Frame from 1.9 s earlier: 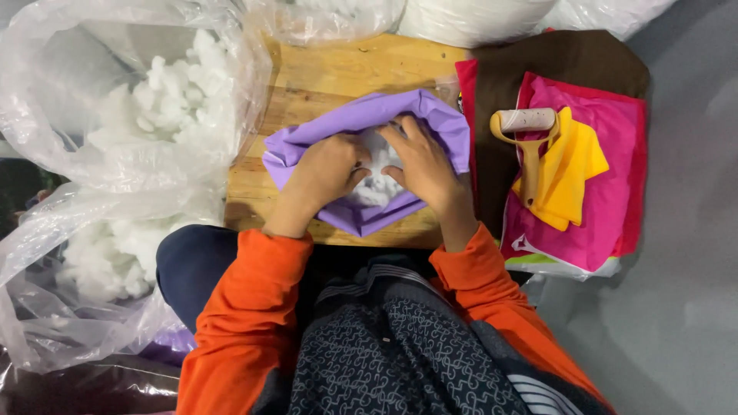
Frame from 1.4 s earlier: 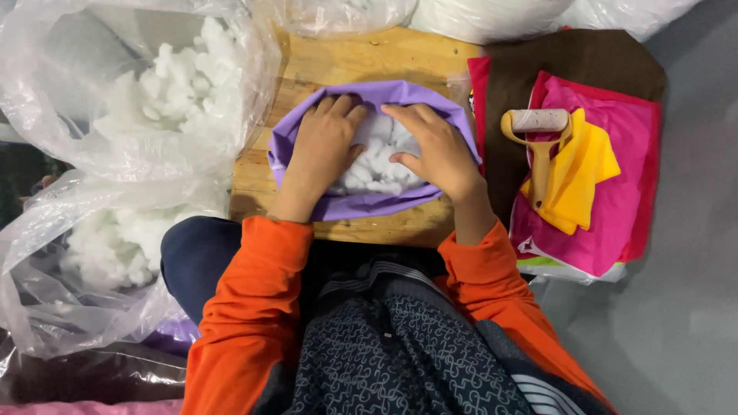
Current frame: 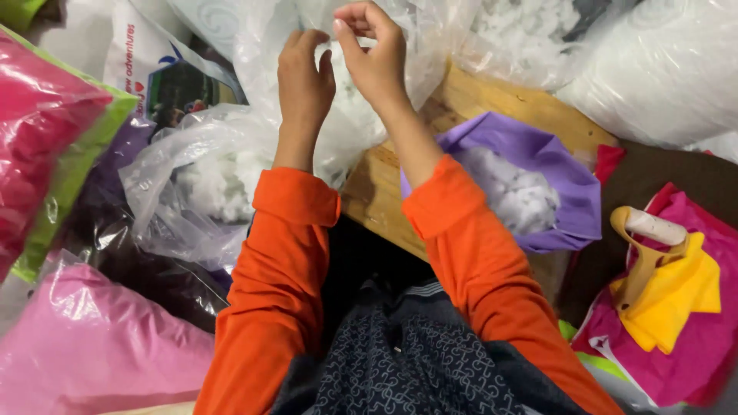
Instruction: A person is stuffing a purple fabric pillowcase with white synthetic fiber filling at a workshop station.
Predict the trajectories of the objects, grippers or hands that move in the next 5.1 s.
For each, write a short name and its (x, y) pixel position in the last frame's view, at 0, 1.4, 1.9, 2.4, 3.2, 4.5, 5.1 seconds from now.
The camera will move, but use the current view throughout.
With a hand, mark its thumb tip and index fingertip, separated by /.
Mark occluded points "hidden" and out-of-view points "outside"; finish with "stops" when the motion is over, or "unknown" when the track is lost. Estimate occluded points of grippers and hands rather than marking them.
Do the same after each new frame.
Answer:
handful of white fiber filling: hidden (392, 16) (545, 181) (525, 183) (502, 194) (518, 193) (520, 195)
left hand: (323, 54)/(328, 39) (385, 43)/outside (538, 194)/(560, 162) (502, 218)/(542, 147) (481, 187)/(508, 183) (494, 190)/(520, 166) (488, 191)/(514, 159)
right hand: (341, 24)/(337, 20) (372, 26)/(383, 11) (524, 200)/(540, 183) (531, 220)/(537, 175) (520, 197)/(509, 187) (554, 195)/(572, 179) (572, 215)/(572, 191)

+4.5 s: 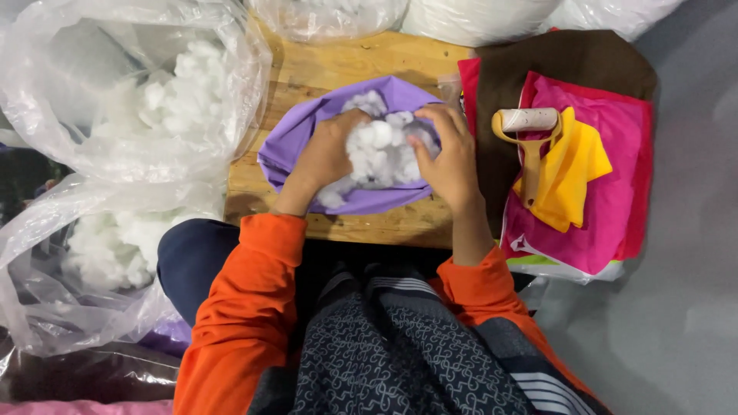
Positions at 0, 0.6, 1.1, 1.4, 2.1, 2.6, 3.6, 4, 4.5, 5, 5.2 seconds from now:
purple fabric pillowcase: (357, 146) (357, 146) (357, 146) (357, 146) (357, 146) (357, 146) (357, 146) (369, 142) (375, 136) (381, 138) (378, 143)
handful of white fiber filling: (378, 148) (380, 150) (361, 150) (356, 141) (369, 150) (375, 147) (372, 142) (372, 144) hidden hidden hidden
left hand: (363, 153)/(373, 120) (351, 158)/(355, 118) (336, 142)/(349, 116) (326, 117)/(336, 96) (383, 177)/(383, 119) (360, 165)/(363, 125) (352, 149)/(350, 146) (279, 136)/(250, 115) (283, 122)/(257, 88) (238, 122)/(270, 130) (270, 135)/(292, 130)
right hand: (412, 136)/(416, 115) (440, 146)/(428, 124) (401, 143)/(395, 141) (377, 165)/(382, 141) (378, 161)/(363, 146) (400, 162)/(391, 136) (395, 165)/(388, 130) (474, 132)/(491, 126) (481, 129)/(484, 129) (517, 119)/(517, 104) (506, 119)/(510, 104)

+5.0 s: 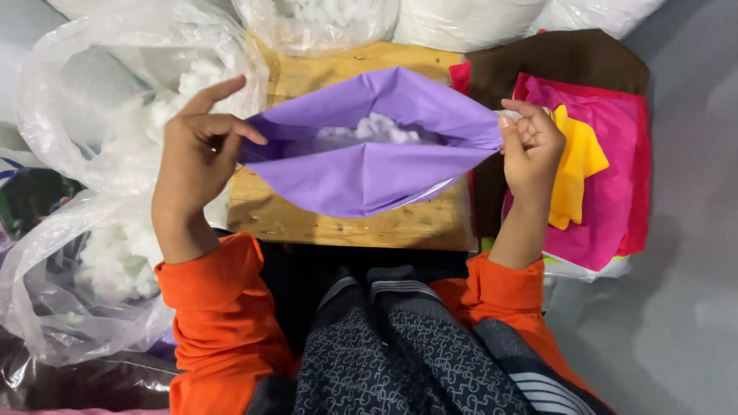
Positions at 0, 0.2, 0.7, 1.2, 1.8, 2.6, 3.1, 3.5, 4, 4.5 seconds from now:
purple fabric pillowcase: (371, 142) (370, 148) (363, 160) (379, 156) (374, 157) (373, 145) (372, 130) (371, 156) (368, 157) (360, 161)
left hand: (233, 133)/(264, 139) (266, 144)/(287, 139) (275, 154)/(273, 110) (337, 183)/(341, 174) (287, 100)/(294, 82) (274, 117)/(273, 120) (236, 98)/(247, 97) (218, 129)/(232, 114) (330, 132)/(347, 111) (316, 91)/(322, 94)
right hand: (505, 118)/(504, 104) (494, 118)/(496, 104) (399, 202)/(373, 186) (401, 178)/(395, 149) (457, 141)/(455, 130) (485, 153)/(490, 139) (491, 137)/(501, 148) (522, 152)/(512, 138) (520, 146)/(497, 160) (405, 195)/(395, 194)

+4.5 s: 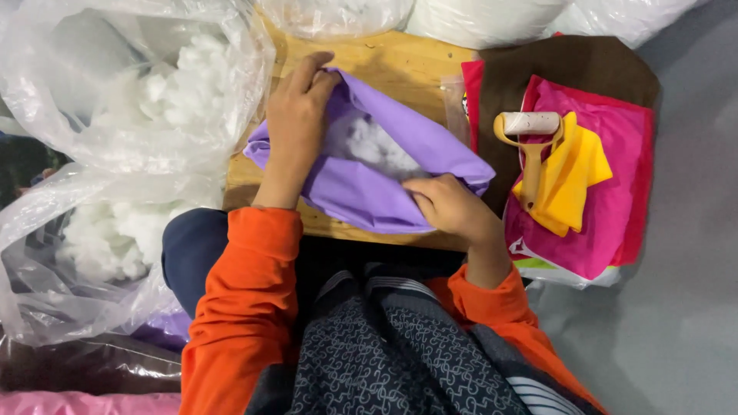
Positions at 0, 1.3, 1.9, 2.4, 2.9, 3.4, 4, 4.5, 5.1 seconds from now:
purple fabric pillowcase: (369, 156) (383, 166) stops
handful of white fiber filling: hidden hidden hidden hidden (196, 65) (377, 151) (380, 159) (382, 156) (387, 160)
left hand: (330, 79)/(336, 83) (296, 105)/(285, 88) (184, 127)/(152, 80) (155, 78)/(124, 58) (149, 103)/(141, 4) (377, 148)/(381, 130) (345, 168)/(370, 149) (355, 163)/(376, 142) (366, 169)/(379, 174)
right hand: (412, 194)/(402, 192) (375, 170)/(366, 136) (191, 134)/(171, 64) (213, 128)/(212, 110) (209, 78)/(195, 26) (394, 167)/(397, 150) (418, 170)/(415, 137) (398, 166)/(392, 160) (410, 167)/(400, 166)

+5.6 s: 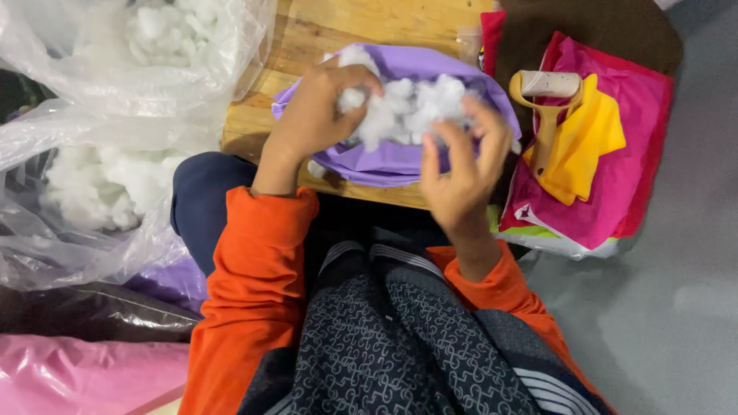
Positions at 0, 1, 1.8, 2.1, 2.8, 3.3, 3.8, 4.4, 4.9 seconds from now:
purple fabric pillowcase: (394, 115) (394, 115) (394, 115) (394, 115) (394, 115) (403, 112) (396, 117) (403, 94) (398, 120)
handful of white fiber filling: (398, 106) (398, 105) (391, 107) (411, 104) (411, 111) (413, 108) (410, 115) hidden hidden
left hand: (361, 102)/(380, 99) (354, 81)/(394, 49) (260, 29)/(261, 6) (432, 145)/(432, 85) (347, 122)/(362, 73) (312, 102)/(314, 85) (313, 98)/(300, 105) (237, 39)/(200, 35) (398, 129)/(378, 138)
right hand: (432, 132)/(436, 126) (411, 114)/(411, 103) (493, 108)/(485, 101) (395, 127)/(398, 107) (386, 198)/(392, 157) (380, 144)/(371, 130) (509, 125)/(501, 113) (585, 93)/(590, 98) (436, 136)/(434, 135)

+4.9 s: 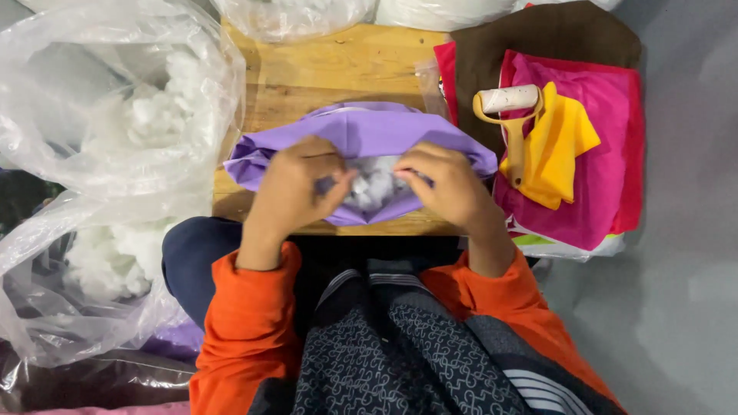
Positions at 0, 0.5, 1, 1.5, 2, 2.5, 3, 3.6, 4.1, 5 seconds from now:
purple fabric pillowcase: (362, 161) (355, 147) (353, 150) stops
handful of white fiber filling: hidden hidden hidden hidden outside outside outside (360, 148) (358, 152) (359, 158)
left hand: (356, 172)/(341, 182) (341, 200)/(328, 138) (337, 191)/(334, 140) (283, 39)/(278, 13) (282, 8)/outside outside outside (344, 177)/(338, 163) (339, 174)/(351, 127) (355, 186)/(361, 126)
right hand: (395, 171)/(392, 171) (401, 203)/(380, 110) (399, 193)/(371, 154) (330, 2)/outside (312, 21)/outside outside outside (376, 191)/(355, 169) (363, 182)/(348, 164) (364, 167)/(357, 150)

